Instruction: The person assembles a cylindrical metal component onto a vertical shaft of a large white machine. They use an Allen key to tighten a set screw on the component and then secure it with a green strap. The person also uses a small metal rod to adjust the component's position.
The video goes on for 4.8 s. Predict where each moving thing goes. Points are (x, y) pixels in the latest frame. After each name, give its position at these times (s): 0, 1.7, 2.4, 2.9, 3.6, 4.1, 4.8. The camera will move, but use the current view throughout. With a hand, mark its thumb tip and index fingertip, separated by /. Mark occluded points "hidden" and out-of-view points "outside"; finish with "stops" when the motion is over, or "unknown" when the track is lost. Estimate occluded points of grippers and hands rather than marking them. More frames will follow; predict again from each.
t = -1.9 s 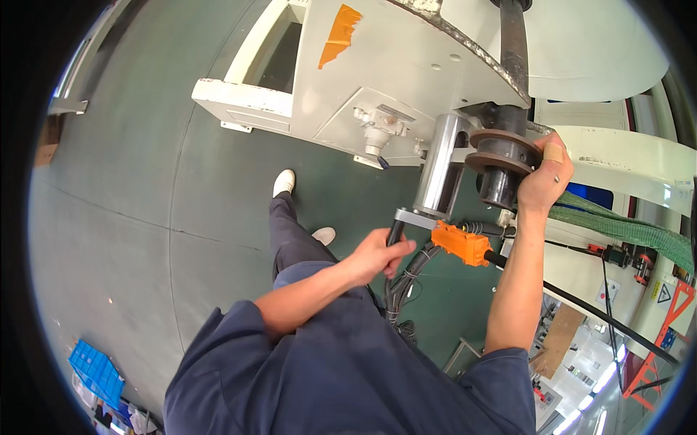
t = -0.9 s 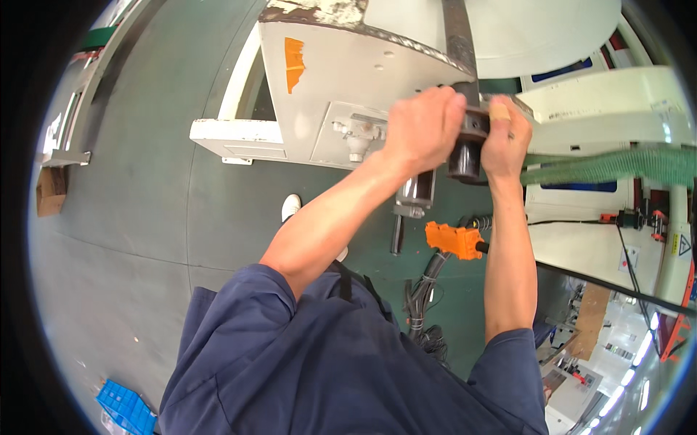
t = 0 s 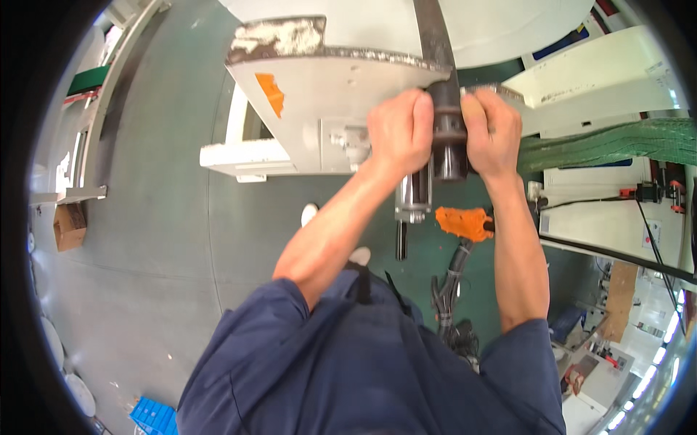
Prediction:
dark metal flanged collar: (449, 125) (463, 137) (449, 131) (446, 137) (445, 148) (444, 149) (450, 142)
small metal Allen key: hidden hidden (501, 231) (496, 176) (500, 151) hidden hidden
left hand: (426, 98)/(424, 113) (476, 93)/(445, 97) (440, 136)/(433, 103) (427, 157)/(417, 119) (432, 168)/(421, 131) (429, 165)/(411, 131) (436, 161)/(419, 126)
right hand: (465, 96)/(477, 116) (432, 167)/(446, 176) (481, 198)/(478, 184) (493, 149)/(473, 140) (490, 137)/(467, 145) (503, 136)/(472, 148) (496, 139)/(463, 135)

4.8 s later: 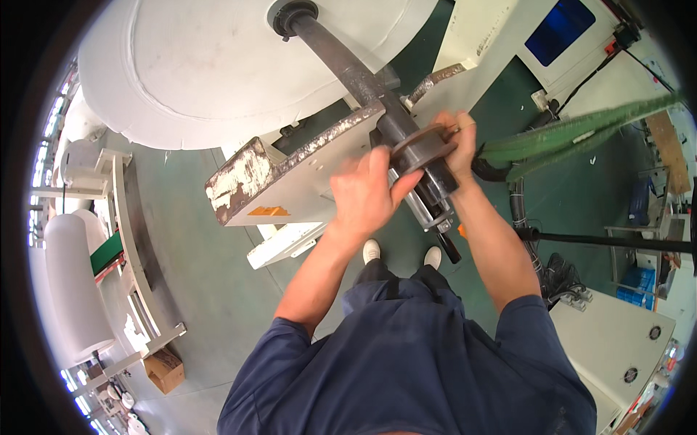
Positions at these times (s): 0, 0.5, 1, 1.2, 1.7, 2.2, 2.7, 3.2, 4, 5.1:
metal crank with black handle: (449, 247) (449, 247) (449, 247) (449, 247) (469, 228) (463, 237) (434, 245) (455, 230) (472, 231) (463, 239)
small metal Allen key: hidden (456, 122) (503, 236) (473, 262) (475, 240) (471, 254) (441, 256) (461, 239) hidden hidden
left hand: (420, 178)/(387, 158) (407, 179)/(376, 166) (425, 154)/(406, 133) (444, 148)/(422, 128) (446, 145)/(435, 126) (446, 143)/(436, 127) (449, 144)/(434, 128) (448, 141)/(436, 126) (436, 141)/(430, 121) (387, 169)/(392, 159)
right hand: (458, 115)/(430, 133) (460, 104)/(437, 129) (477, 213)/(473, 203) (457, 253)/(458, 251) (459, 237)/(470, 235) (453, 248)/(466, 249) (429, 255)/(442, 253) (449, 241)/(462, 239) (467, 237)/(473, 233) (430, 121)/(443, 129)

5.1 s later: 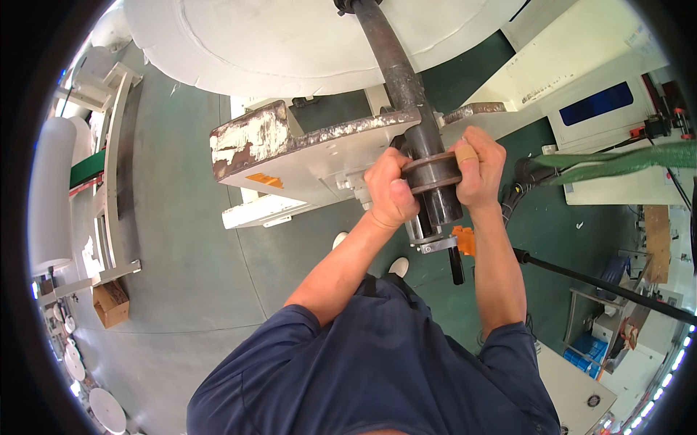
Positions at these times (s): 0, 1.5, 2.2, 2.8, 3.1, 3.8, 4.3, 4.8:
dark metal flanged collar: (432, 173) (442, 165) (448, 159) (451, 161) (449, 158) (445, 167) (439, 173) (461, 166)
metal crank with black handle: (455, 264) (455, 264) (455, 264) (412, 274) (439, 266) (449, 252) (402, 268) (402, 268)
left hand: (406, 175)/(409, 165) (420, 155)/(410, 162) (462, 174)/(449, 152) (465, 172)/(445, 149) (464, 173)/(444, 148) (461, 183)/(441, 148) (418, 208)/(393, 171) (453, 169)/(433, 163)
right hand: (459, 144)/(468, 156) (484, 135)/(466, 152) (429, 269)/(455, 246) (404, 271)/(415, 270) (425, 267)/(437, 267) (440, 255)/(455, 256) (478, 262)/(467, 245) (489, 140)/(471, 150)

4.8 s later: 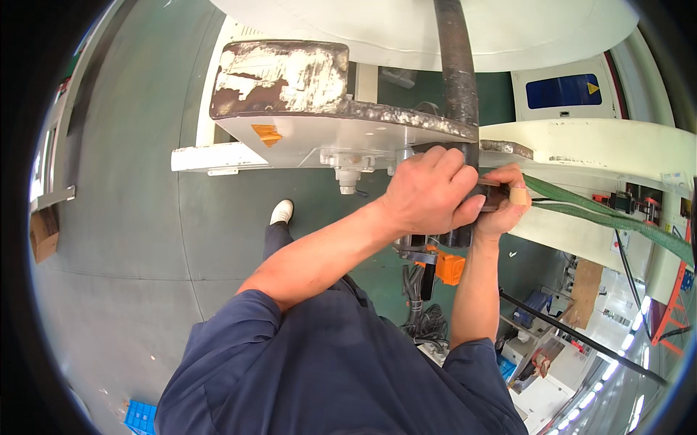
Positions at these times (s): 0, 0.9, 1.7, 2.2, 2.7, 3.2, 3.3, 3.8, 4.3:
dark metal flanged collar: (486, 196) (485, 188) (465, 185) (480, 188) (479, 185) (474, 185) stops
metal crank with black handle: (428, 281) (428, 281) (428, 281) (428, 281) (389, 254) (415, 257) (424, 265) (387, 252) (424, 267)
left hand: (475, 195)/(459, 183) (474, 175)/(466, 176) (459, 175)/(447, 170) (483, 194)/(468, 169) (479, 202)/(472, 170) (475, 201)/(471, 166) (474, 201)/(470, 166) (476, 200)/(473, 164) (459, 202)/(460, 161)
right hand: (517, 182)/(489, 180) (506, 172)/(486, 181) (500, 172)/(482, 177) (480, 264)/(483, 253) (375, 255)/(380, 255) (398, 258)/(407, 260) (407, 265)/(415, 266) (375, 256)/(388, 251) (410, 270)/(419, 273)

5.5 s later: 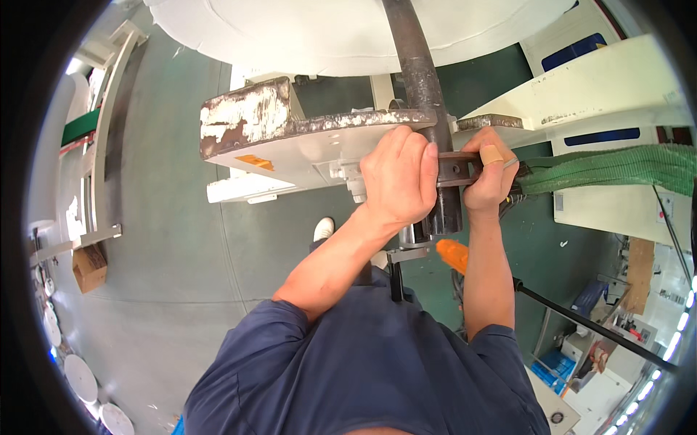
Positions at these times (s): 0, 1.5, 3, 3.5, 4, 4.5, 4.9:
dark metal flanged collar: (453, 170) hidden hidden hidden (472, 171) stops
small metal Allen key: hidden hidden hidden hidden (122, 210) (162, 245) (358, 343)
left hand: (430, 150)/(426, 162) (146, 259)/(150, 262) (170, 11)/(170, 14) (180, 42)/(183, 43) (174, 96)/(180, 96) (198, 218)/(208, 216) (259, 232)/(272, 222)
right hand: (486, 156)/(473, 163) (202, 134)/(210, 145) (157, 89)/(157, 96) (129, 123)/(129, 125) (124, 203)/(131, 200) (175, 340)/(179, 333) (350, 326)/(338, 301)

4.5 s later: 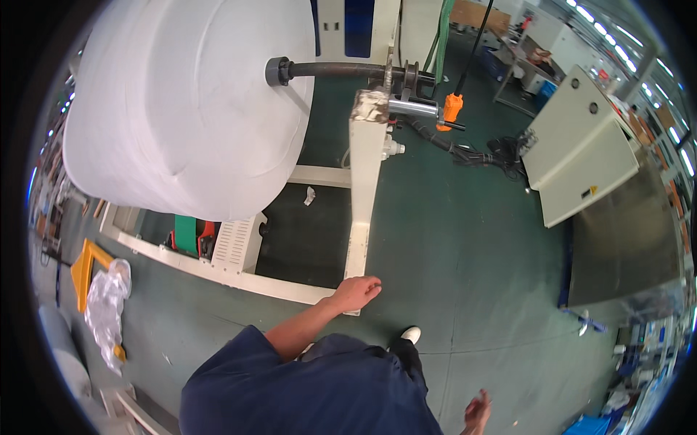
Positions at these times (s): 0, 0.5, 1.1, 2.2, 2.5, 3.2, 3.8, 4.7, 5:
dark metal flanged collar: (409, 80) (409, 80) (395, 80) (401, 84) (405, 82) (406, 83) (407, 83) (411, 70) (412, 72)
small metal Allen key: (411, 287) (481, 111) (392, 57) hidden hidden hidden hidden (406, 67) (406, 69)
left hand: (381, 290)/(380, 283) (417, 186)/(411, 182) (398, 62)/(386, 60) (410, 104)/(391, 104) (413, 99)/(393, 96) (415, 95)/(394, 92) (414, 98)/(394, 94) (412, 71)/(405, 68) (407, 67)/(404, 67)
right hand: (489, 392)/(481, 390) (473, 110)/(462, 119) (391, 59)/(385, 67) (443, 85)/(437, 90) (444, 136)/(442, 136) (446, 142)/(447, 140) (456, 96)/(452, 100) (410, 66)/(407, 63) (410, 66)/(406, 64)

